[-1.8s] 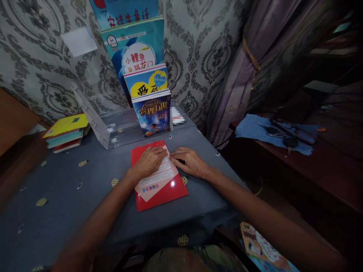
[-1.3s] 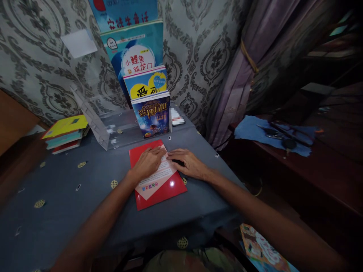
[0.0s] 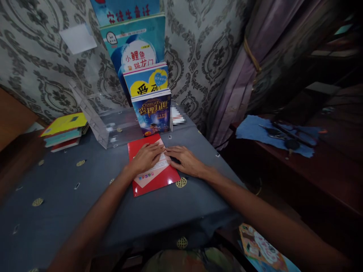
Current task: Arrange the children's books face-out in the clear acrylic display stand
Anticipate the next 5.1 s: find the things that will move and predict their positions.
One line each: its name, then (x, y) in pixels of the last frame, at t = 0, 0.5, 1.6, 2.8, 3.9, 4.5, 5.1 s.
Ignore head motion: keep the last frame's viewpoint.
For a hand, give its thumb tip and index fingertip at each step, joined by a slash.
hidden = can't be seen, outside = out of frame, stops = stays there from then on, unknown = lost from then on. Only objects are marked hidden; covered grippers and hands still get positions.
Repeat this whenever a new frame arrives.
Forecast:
left hand: (160, 155)/(166, 149) (160, 158)/(167, 153) (164, 165)/(171, 161) (166, 171)/(173, 168) (171, 180)/(176, 178) (175, 191)/(180, 183) (157, 204)/(162, 191)
right hand: (168, 160)/(162, 155) (169, 160)/(162, 158) (170, 159)/(171, 166) (174, 165)/(173, 171) (175, 169)/(177, 176) (177, 176)/(176, 181) (181, 190)/(171, 186)

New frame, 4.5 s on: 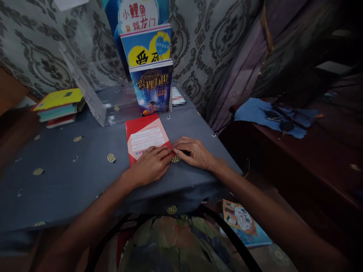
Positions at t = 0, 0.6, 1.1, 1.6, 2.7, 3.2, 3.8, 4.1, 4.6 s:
red picture puzzle book: (149, 140) (145, 141) (145, 141) (150, 140) (152, 112) (149, 130) (156, 141) (157, 143) (157, 144)
left hand: (170, 163)/(175, 157) (152, 174)/(158, 164) (128, 175)/(135, 167) (128, 144)/(131, 134) (128, 115)/(128, 125) (127, 120)/(132, 127) (131, 132)/(132, 135) (136, 127)/(136, 125) (134, 129)/(137, 124)
right hand: (173, 150)/(172, 155) (176, 163)/(167, 160) (175, 161)/(168, 159) (160, 143)/(156, 134) (179, 109)/(162, 120) (168, 123)/(166, 129) (165, 131)/(173, 136) (167, 125)/(170, 133) (136, 130)/(131, 124)

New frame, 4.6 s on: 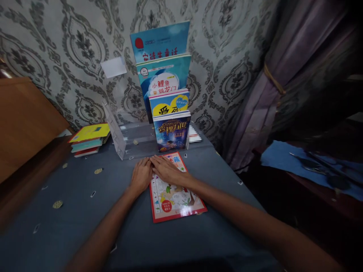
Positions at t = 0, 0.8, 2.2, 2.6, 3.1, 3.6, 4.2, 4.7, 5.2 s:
left hand: (150, 166)/(154, 161) (150, 166)/(152, 161) (179, 171)/(188, 166) (182, 184)/(193, 180) (191, 211)/(209, 213) (162, 169)/(167, 165) (159, 168)/(164, 163) stops
right hand: (153, 169)/(148, 160) (173, 162)/(170, 156) (179, 152)/(173, 150) (178, 152)/(173, 151) (178, 156)/(173, 153) (178, 162)/(171, 157) (188, 197)/(177, 184) (156, 244)/(148, 211) (171, 201)/(167, 183)

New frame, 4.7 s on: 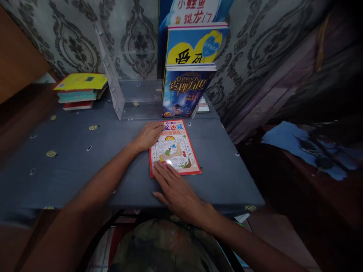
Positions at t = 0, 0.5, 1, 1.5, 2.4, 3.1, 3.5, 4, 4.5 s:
red picture puzzle book: (172, 147) (170, 148) (174, 150) (174, 150) (171, 147) (171, 146) (171, 150) (155, 127) (152, 131)
left hand: (161, 132)/(166, 128) (161, 132)/(166, 128) (157, 129)/(157, 124) (151, 119)/(150, 120) (155, 115)/(154, 122) (156, 114)/(161, 120) (155, 140)/(157, 132) (131, 126)/(137, 121) (129, 135)/(133, 127)
right hand: (153, 192)/(148, 168) (171, 162)/(168, 146) (174, 131)/(176, 122) (175, 131)/(177, 123) (181, 125)/(180, 118) (186, 120)/(183, 124) (186, 121)/(181, 125) (185, 115)/(170, 115) (177, 127)/(174, 138)

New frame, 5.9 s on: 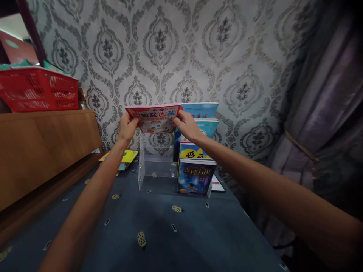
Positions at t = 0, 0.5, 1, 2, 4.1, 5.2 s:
red picture puzzle book: (155, 119) (155, 120) (156, 122) (158, 125) stops
right hand: (171, 118)/(165, 116) (168, 116)/(164, 111) (168, 162)/(158, 159) (165, 220)/(159, 219) (165, 219)/(160, 223) (164, 219)/(159, 223)

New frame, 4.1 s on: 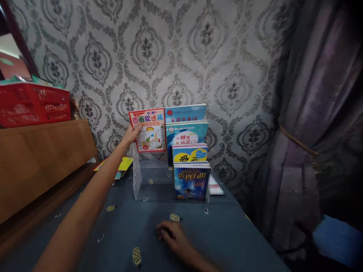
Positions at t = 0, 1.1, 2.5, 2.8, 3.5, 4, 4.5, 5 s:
thin yellow book: (123, 163) (123, 163) (109, 174) (106, 189) (104, 214) (106, 219) (111, 227) (126, 238)
left hand: (143, 123)/(141, 125) (121, 140)/(121, 140) (104, 191)/(107, 186) (100, 216)/(103, 208) (92, 202)/(89, 197) (96, 205)/(92, 199) (99, 212)/(96, 205) (113, 223)/(105, 220)

